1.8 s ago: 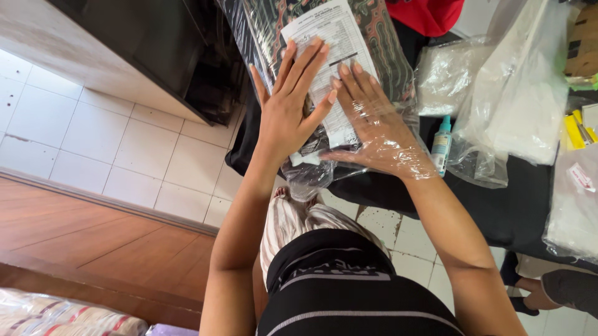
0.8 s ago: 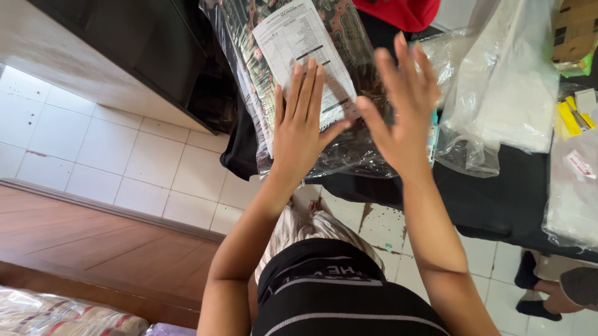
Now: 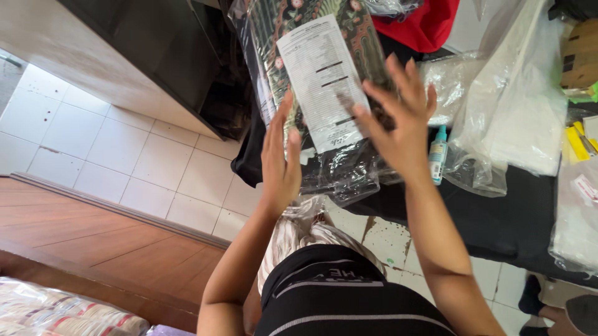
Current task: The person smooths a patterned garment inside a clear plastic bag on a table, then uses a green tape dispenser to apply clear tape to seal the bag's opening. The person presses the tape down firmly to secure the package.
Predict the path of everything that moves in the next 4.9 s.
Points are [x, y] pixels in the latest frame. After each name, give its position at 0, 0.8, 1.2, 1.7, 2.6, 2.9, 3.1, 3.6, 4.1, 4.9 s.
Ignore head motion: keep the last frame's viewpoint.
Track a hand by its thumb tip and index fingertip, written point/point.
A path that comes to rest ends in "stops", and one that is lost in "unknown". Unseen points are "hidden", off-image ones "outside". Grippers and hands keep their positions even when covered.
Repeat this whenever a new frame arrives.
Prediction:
patterned garment in clear plastic bag: [315, 79] [309, 73] [313, 82] [315, 83] [326, 83] [323, 84] [324, 89] [328, 91] [331, 96] [323, 76]
white printed paper slip: [323, 84] [313, 90] [317, 86] [316, 87] [322, 77] [323, 74] [322, 80] [321, 79] [326, 84] [330, 67]
left hand: [302, 133]/[289, 99] [328, 122]/[308, 86] [327, 162]/[312, 104] [318, 156]/[310, 111] [353, 161]/[365, 110] [332, 148]/[365, 105] [333, 146]/[360, 108] [333, 139]/[354, 120] [280, 196]/[262, 172] [288, 154]/[253, 115]
right hand: [355, 113]/[368, 82] [343, 97]/[339, 73] [330, 154]/[351, 103] [331, 151]/[366, 106] [328, 138]/[365, 98] [352, 154]/[389, 110] [377, 154]/[418, 112] [392, 191]/[417, 146] [418, 164]/[418, 151] [300, 129]/[260, 109]

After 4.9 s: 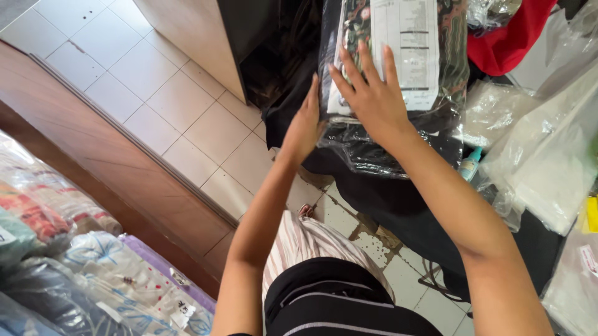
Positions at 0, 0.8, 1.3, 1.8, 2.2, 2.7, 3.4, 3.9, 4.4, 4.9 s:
patterned garment in clear plastic bag: [394, 58] [397, 52] [391, 60] [396, 62] [401, 59] [390, 53] [402, 41] [398, 42] [392, 53] [396, 58]
white printed paper slip: [405, 51] [405, 56] [386, 58] [390, 53] stops
left hand: [328, 124]/[313, 74] [325, 121]/[312, 89] [408, 157]/[462, 106] [419, 155]/[440, 126] [403, 139]/[390, 79] [345, 138]/[376, 116] [379, 111]/[389, 102] [385, 97]/[389, 86] [385, 48]/[389, 43] [392, 85]/[403, 63]
right hand: [353, 100]/[328, 64] [364, 125]/[340, 90] [421, 131]/[481, 84] [414, 130]/[463, 109] [411, 139]/[457, 113] [393, 157]/[393, 143] [390, 136]/[422, 127] [407, 124]/[419, 110] [367, 129]/[368, 105] [406, 105]/[414, 82]

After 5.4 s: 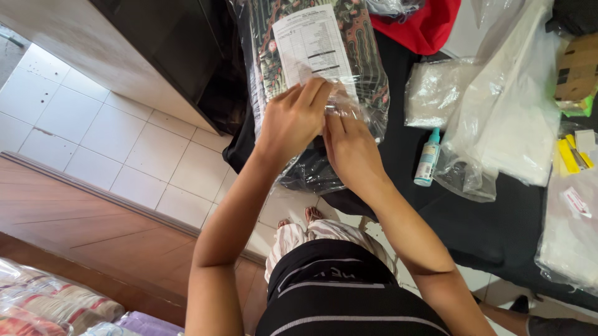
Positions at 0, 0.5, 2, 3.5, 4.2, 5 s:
patterned garment in clear plastic bag: [313, 67] [323, 74] [315, 74] [315, 75] [312, 74] [310, 75]
white printed paper slip: [317, 69] [325, 78] [319, 79] stops
left hand: [319, 105]/[325, 87] [318, 117]/[323, 83] [270, 65]/[278, 40] [308, 110]/[312, 93] [263, 80]/[267, 50] [265, 83]/[271, 48]
right hand: [325, 129]/[329, 122] [328, 128]/[334, 99] [303, 144]/[320, 86] [304, 151]/[316, 88] [302, 162]/[313, 89] [303, 161]/[307, 90]

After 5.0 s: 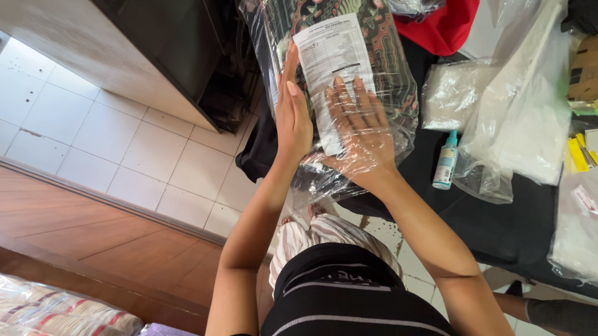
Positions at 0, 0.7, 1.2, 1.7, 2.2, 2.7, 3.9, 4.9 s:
patterned garment in clear plastic bag: [335, 77] [340, 77] [343, 82] [333, 76] [321, 72] [329, 74] [331, 74] [282, 74]
white printed paper slip: [338, 83] [348, 83] [355, 88] [354, 81] [338, 77] [339, 81] [338, 74] [375, 94]
left hand: [290, 87]/[293, 48] [319, 74]/[324, 52] [333, 71]/[330, 38] [358, 70]/[340, 34] [350, 144]/[336, 109] [341, 143]/[335, 126] [281, 163]/[308, 149] [525, 145]/[538, 108]
right hand: [323, 164]/[330, 92] [333, 154]/[346, 103] [376, 243]/[369, 202] [369, 67]/[370, 33] [347, 134]/[365, 89] [340, 144]/[369, 114] [431, 169]/[440, 145] [542, 137]/[565, 124]

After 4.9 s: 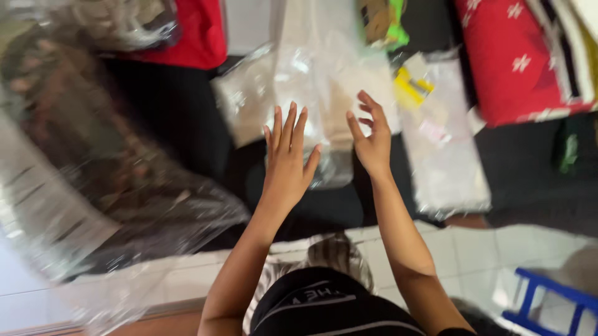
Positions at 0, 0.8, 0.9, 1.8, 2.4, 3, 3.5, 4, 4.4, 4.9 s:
green tape dispenser: [381, 21] [398, 10] [401, 25] [300, 115] [303, 116] [307, 118] [307, 117] [306, 116] [308, 117] [312, 114]
left hand: [319, 146]/[304, 109] [371, 122]/[360, 91] [364, 130]/[353, 101] [324, 172]/[305, 139] [328, 174]/[317, 153] [328, 172]/[317, 154] [326, 172]/[318, 154] [324, 170]/[316, 153] [325, 171]/[317, 153] [318, 168]/[324, 151]
right hand: [351, 116]/[364, 93] [396, 60]/[405, 42] [399, 60]/[407, 43] [329, 155]/[328, 146] [331, 148]/[333, 155] [345, 170]/[342, 180] [341, 170]/[343, 186] [341, 168]/[343, 182] [337, 168]/[341, 183] [337, 170]/[339, 185]

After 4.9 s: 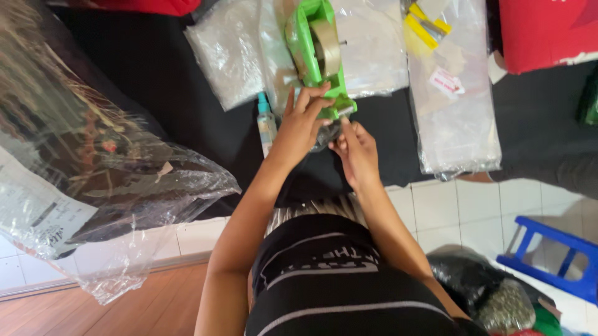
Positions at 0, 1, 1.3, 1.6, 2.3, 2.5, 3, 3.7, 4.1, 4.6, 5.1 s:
patterned garment in clear plastic bag: [65, 140] [65, 140] [65, 140] [65, 140] [65, 140] [65, 140] [77, 132] [72, 120] [63, 123] [51, 128] [55, 124]
green tape dispenser: [318, 54] [336, 34] stops
strip of clear tape: [342, 125] [305, 174] [301, 176] [303, 181] hidden hidden hidden hidden hidden hidden [127, 270]
left hand: [326, 120]/[332, 101] [307, 122]/[321, 87] [310, 127]/[316, 97] [312, 126]/[317, 101] [227, 201]/[207, 194] [221, 213]/[180, 201] [135, 207]/[127, 187] [117, 217]/[110, 193] [113, 216]/[118, 191] [124, 206]/[119, 189] [129, 218]/[119, 207]
right hand: [347, 123]/[349, 140] [305, 174]/[309, 177] [306, 179]/[307, 184] [307, 180]/[307, 185] [296, 165]/[293, 164] [260, 164]/[258, 148] [214, 140]/[170, 145] [193, 161]/[193, 151] [188, 140]/[167, 144] [195, 158]/[170, 164] [192, 156]/[168, 156]

